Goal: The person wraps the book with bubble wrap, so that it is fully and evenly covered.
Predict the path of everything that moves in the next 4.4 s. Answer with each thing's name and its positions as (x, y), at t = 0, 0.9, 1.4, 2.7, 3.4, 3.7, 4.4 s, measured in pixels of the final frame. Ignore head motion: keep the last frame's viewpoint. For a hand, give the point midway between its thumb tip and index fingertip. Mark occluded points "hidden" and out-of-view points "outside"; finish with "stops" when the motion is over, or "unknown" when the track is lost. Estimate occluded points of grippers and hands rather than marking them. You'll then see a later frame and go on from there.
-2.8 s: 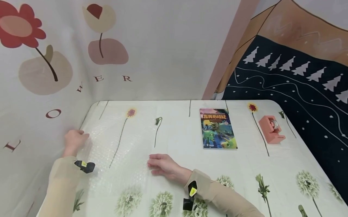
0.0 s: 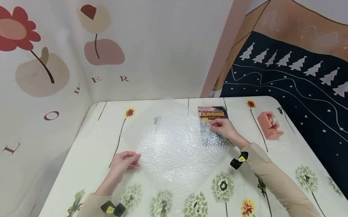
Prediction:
clear bubble wrap sheet: (175, 148) (178, 151) (179, 151) (180, 151) (180, 150) (184, 151) (184, 151)
left hand: (134, 156) (142, 160) (143, 160) (144, 156) (143, 153) (146, 144) (188, 116)
right hand: (205, 127) (212, 134) (213, 135) (216, 136) (216, 137) (220, 133) (227, 127)

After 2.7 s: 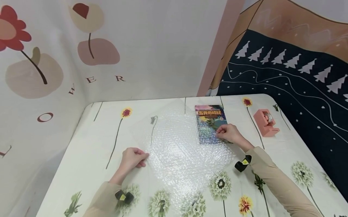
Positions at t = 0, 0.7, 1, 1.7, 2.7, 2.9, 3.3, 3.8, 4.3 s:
left hand: (141, 156) (140, 153) (142, 144) (185, 115) (192, 111) (193, 111) (194, 106) (193, 112) (195, 111)
right hand: (213, 135) (213, 135) (216, 131) (223, 125) (222, 125) (222, 125) (220, 124) stops

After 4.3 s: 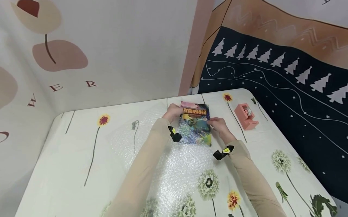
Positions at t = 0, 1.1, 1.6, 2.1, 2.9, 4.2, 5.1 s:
colorful paperback book: (195, 124) (211, 110) (223, 109) (219, 116) (185, 126) (160, 149) (160, 150)
left hand: (178, 111) (191, 99) (199, 96) (195, 98) (162, 109) (135, 139) (136, 140)
right hand: (205, 121) (222, 105) (235, 103) (231, 109) (198, 120) (170, 141) (169, 142)

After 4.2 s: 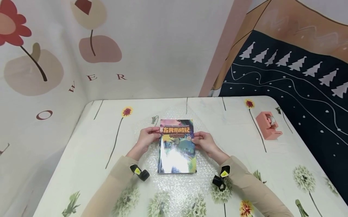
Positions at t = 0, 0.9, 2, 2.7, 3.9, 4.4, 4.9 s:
left hand: (155, 133) (156, 134) (164, 141) (165, 141) (165, 143) (164, 145) (165, 146)
right hand: (188, 139) (187, 140) (173, 203) (176, 199) (174, 146) stops

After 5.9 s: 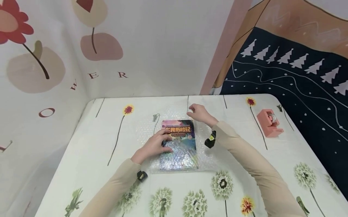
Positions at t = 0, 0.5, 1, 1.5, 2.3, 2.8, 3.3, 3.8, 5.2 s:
clear bubble wrap sheet: (179, 141) (179, 141) (179, 140) (177, 144) (177, 145) (178, 145) (178, 145) (178, 145) (172, 144)
right hand: (184, 111) (184, 105) (180, 104) (177, 122) (176, 138) (180, 147) (181, 147) (185, 144) (189, 149)

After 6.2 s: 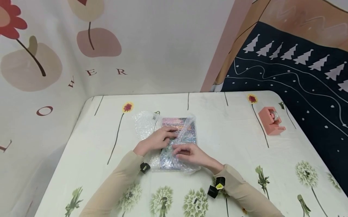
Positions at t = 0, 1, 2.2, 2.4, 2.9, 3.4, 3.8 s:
clear bubble wrap sheet: (171, 143) (171, 143) (170, 143) (171, 143) (176, 143) stops
left hand: (169, 137) (173, 139) (131, 129) (134, 127) (159, 124) (174, 128) (172, 129)
right hand: (171, 157) (182, 144) unknown

